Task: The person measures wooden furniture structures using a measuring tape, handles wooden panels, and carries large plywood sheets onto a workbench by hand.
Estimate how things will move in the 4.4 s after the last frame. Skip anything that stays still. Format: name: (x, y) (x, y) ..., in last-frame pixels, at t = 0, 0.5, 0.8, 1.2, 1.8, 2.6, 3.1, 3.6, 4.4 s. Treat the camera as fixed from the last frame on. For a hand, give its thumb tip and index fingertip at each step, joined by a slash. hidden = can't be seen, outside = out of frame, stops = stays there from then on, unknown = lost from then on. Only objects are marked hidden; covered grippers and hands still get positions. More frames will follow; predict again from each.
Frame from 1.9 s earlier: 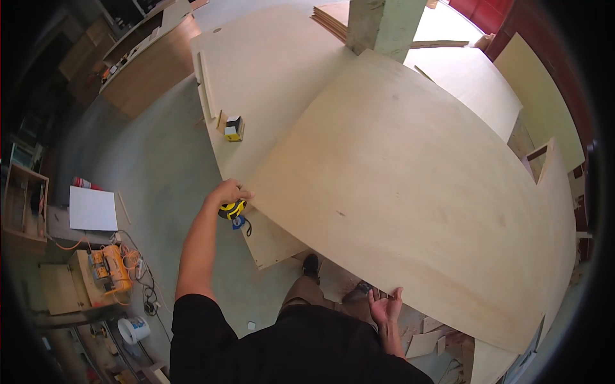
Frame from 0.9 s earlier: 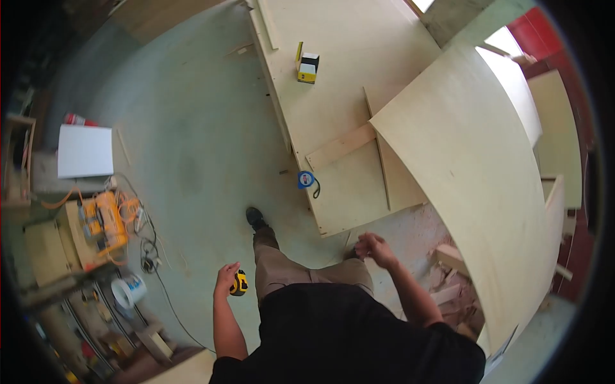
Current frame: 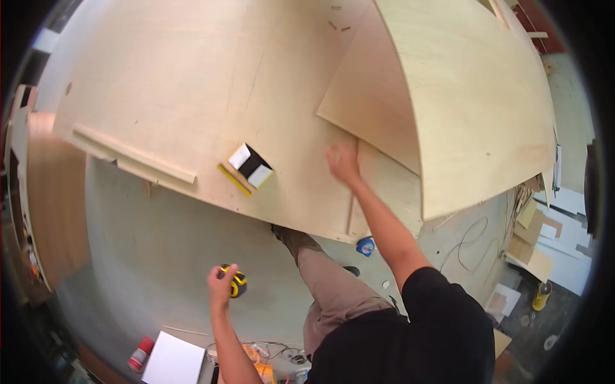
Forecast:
yellow and black tape measure: (234, 282) (253, 78) (257, 80) (257, 79) (257, 77) (256, 82) (217, 134) (230, 192) (235, 181)
black screws: (338, 26) (338, 26) (333, 26) (336, 24) (321, 20) hidden hidden hidden hidden
left hand: (232, 264)/(230, 270) (252, 80)/(251, 71) (260, 80)/(260, 70) (260, 80)/(260, 71) (261, 80)/(260, 70) (260, 81)/(258, 70) (219, 119)/(221, 119) (235, 166)/(229, 155) (247, 154)/(244, 141)
right hand: (330, 152)/(335, 149) (342, 39)/(345, 30) (335, 26)/(340, 23) (336, 24)/(342, 26) (323, 21)/(327, 21) (295, 41)/(297, 44) (253, 157)/(254, 152) (257, 169)/(259, 158) (258, 155)/(258, 151)

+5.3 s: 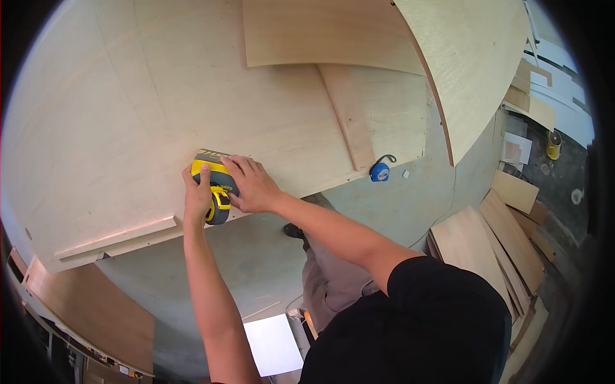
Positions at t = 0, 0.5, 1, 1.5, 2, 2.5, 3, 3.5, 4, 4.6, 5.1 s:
yellow and black tape measure: (217, 205) (278, 271) (326, 297) (333, 292) (339, 284) (355, 266) (364, 248) (326, 263) (318, 262) (327, 261) (362, 208)
yellow and gray screw box: (215, 170) (265, 221) (290, 220) (320, 156) (334, 156) stops
blue tape measure: (380, 172) (380, 172) (380, 172) (380, 172) (380, 172) (380, 172) (347, 189) hidden hidden hidden hidden
small plywood panel: (327, 31) (327, 31) (327, 31) (327, 31) (327, 31) (327, 31) (327, 31) (327, 31) (327, 31) (327, 31) (319, 17)
left hand: (207, 167)/(200, 166) (259, 253)/(267, 247) (323, 291)/(320, 291) (329, 286)/(328, 284) (338, 278)/(332, 277) (354, 258)/(352, 253) (359, 240)/(360, 237) (324, 261)/(320, 258) (318, 262)/(313, 260) (325, 258)/(320, 254) (359, 190)/(357, 186)
right hand: (232, 194)/(227, 159) (284, 238)/(266, 218) (299, 235)/(294, 215) (321, 171)/(329, 152) (364, 209)/(365, 202) (400, 193)/(407, 181) (347, 185)/(349, 180) (313, 167)/(315, 161) (306, 156)/(304, 148) (338, 207)/(334, 200) (389, 56)/(375, 57)

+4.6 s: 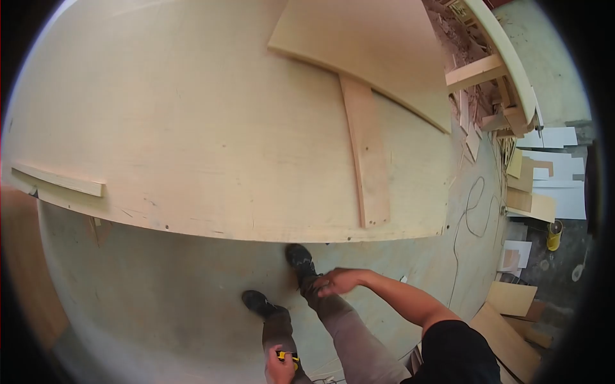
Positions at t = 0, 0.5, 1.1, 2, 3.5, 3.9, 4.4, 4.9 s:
yellow and black tape measure: (288, 359) (363, 285) (348, 268) (97, 228) (362, 211) (433, 330) (516, 329) (525, 293)
small plywood panel: (370, 43) (360, 27) (455, 156) (445, 235) (471, 303) (539, 335) (516, 353) (493, 356)
flat wooden plank: (367, 149) (367, 149) (367, 149) (367, 149) (398, 128) (496, 254) (537, 300) (529, 290)
thin wooden strip: (58, 180) (58, 180) (58, 180) (41, 185) hidden (411, 220) (519, 273) (527, 278)
left hand: (287, 354)/(280, 347) (365, 255)/(359, 255) (350, 231)/(327, 236) (86, 201)/(66, 197) (386, 200)/(364, 153) (455, 309)/(442, 280) (523, 321)/(520, 305) (531, 288)/(522, 293)
right hand: (324, 285)/(320, 277) (417, 91)/(401, 95) (478, 185)/(466, 180) (465, 332)/(451, 331) (480, 371)/(472, 366) (524, 363)/(522, 359) (496, 362)/(495, 364) (486, 360)/(483, 363)

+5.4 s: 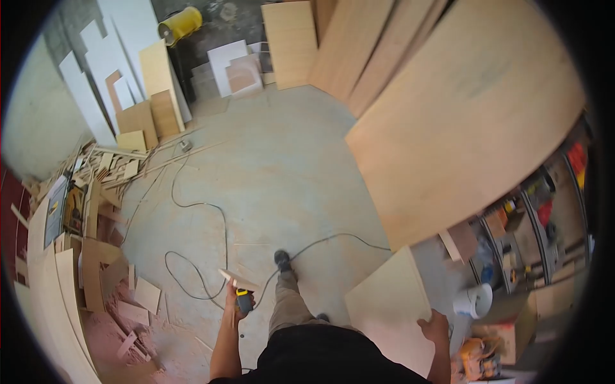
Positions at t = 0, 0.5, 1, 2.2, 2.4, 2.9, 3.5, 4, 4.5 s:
yellow and black tape measure: (245, 300) (199, 149) (188, 119) (245, 77) (258, 77) (292, 86) (262, 105) (276, 124) (226, 203)
small plywood panel: (389, 312) (345, 143) (306, 67) (285, 25) (278, 29) (268, 41) (251, 49) hidden hidden
flat wooden plank: (240, 281) (181, 133) (133, 77) hidden hidden hidden hidden hidden hidden
thin wooden strip: (183, 258) (174, 134) hidden hidden hidden hidden hidden hidden hidden
left hand: (229, 278)/(247, 286) (181, 138)/(194, 139) (182, 108)/(173, 125) (242, 73)/(238, 79) (249, 75)/(250, 81) (282, 87)/(288, 91) (256, 109)/(258, 112) (272, 133)/(276, 131) (220, 219)/(226, 212)
right hand: (420, 322)/(427, 313) (376, 152)/(385, 146) (329, 66)/(331, 63) (292, 26)/(293, 26) (284, 28)/(284, 27) (270, 30)/(270, 29) (232, 55)/(233, 56) (172, 142)/(174, 143) (140, 201)/(141, 204)

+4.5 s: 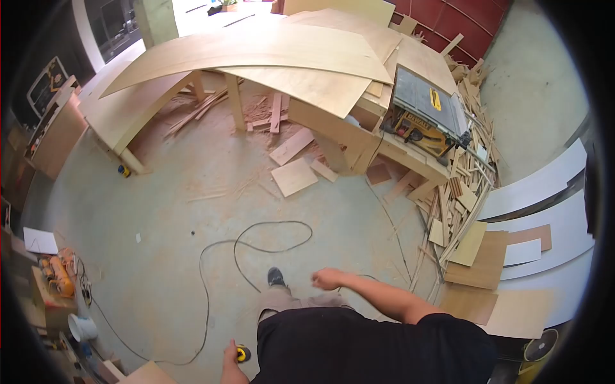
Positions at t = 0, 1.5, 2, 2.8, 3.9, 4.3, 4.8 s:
large plywood sheet: (255, 50) (267, 42) (282, 24) (268, 30) (189, 44) (170, 55) (158, 61)
yellow and black tape measure: (241, 354) (293, 88) (323, 59) (292, 50) (199, 75) (181, 89) (160, 86)
left hand: (231, 338)/(238, 345) (293, 81)/(293, 88) (325, 51)/(326, 58) (286, 42)/(289, 48) (201, 74)/(208, 79) (173, 85)/(183, 88) (151, 92)/(162, 89)
right hand: (313, 285)/(313, 281) (380, 67)/(384, 76) (388, 24)/(386, 29) (374, 43)/(374, 50) (228, 58)/(229, 61) (221, 60)/(222, 64) (192, 63)/(189, 68)

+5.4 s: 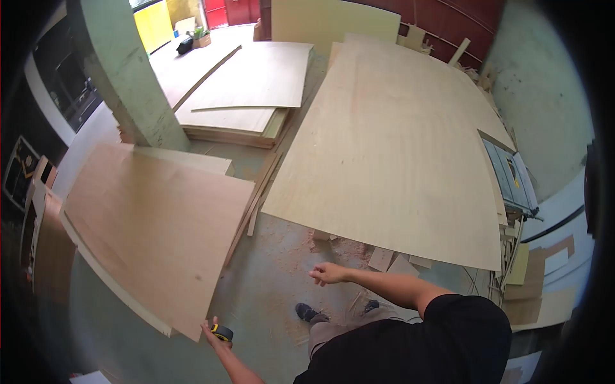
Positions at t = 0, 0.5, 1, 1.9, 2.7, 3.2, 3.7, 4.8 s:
large plywood sheet: (154, 226) (167, 241) stops
yellow and black tape measure: (222, 334) (379, 286) (488, 273) (497, 220) (498, 225) hidden hidden hidden
large pale plywood sheet: (389, 154) (389, 154) (434, 175) (419, 163) (428, 165) (414, 172) (428, 185) (426, 367)
left hand: (201, 326)/(210, 321) (383, 272)/(382, 271) (488, 259)/(484, 265) (467, 244)/(460, 247) (460, 257)/(458, 255) (369, 224)/(352, 217) (370, 268)/(360, 270) outside/(348, 383)
right hand: (311, 277)/(315, 279) (438, 308)/(435, 312) (522, 240)/(517, 242) (499, 216)/(499, 214) (469, 297)/(466, 299) (444, 303)/(436, 306) (436, 290)/(424, 288) unknown

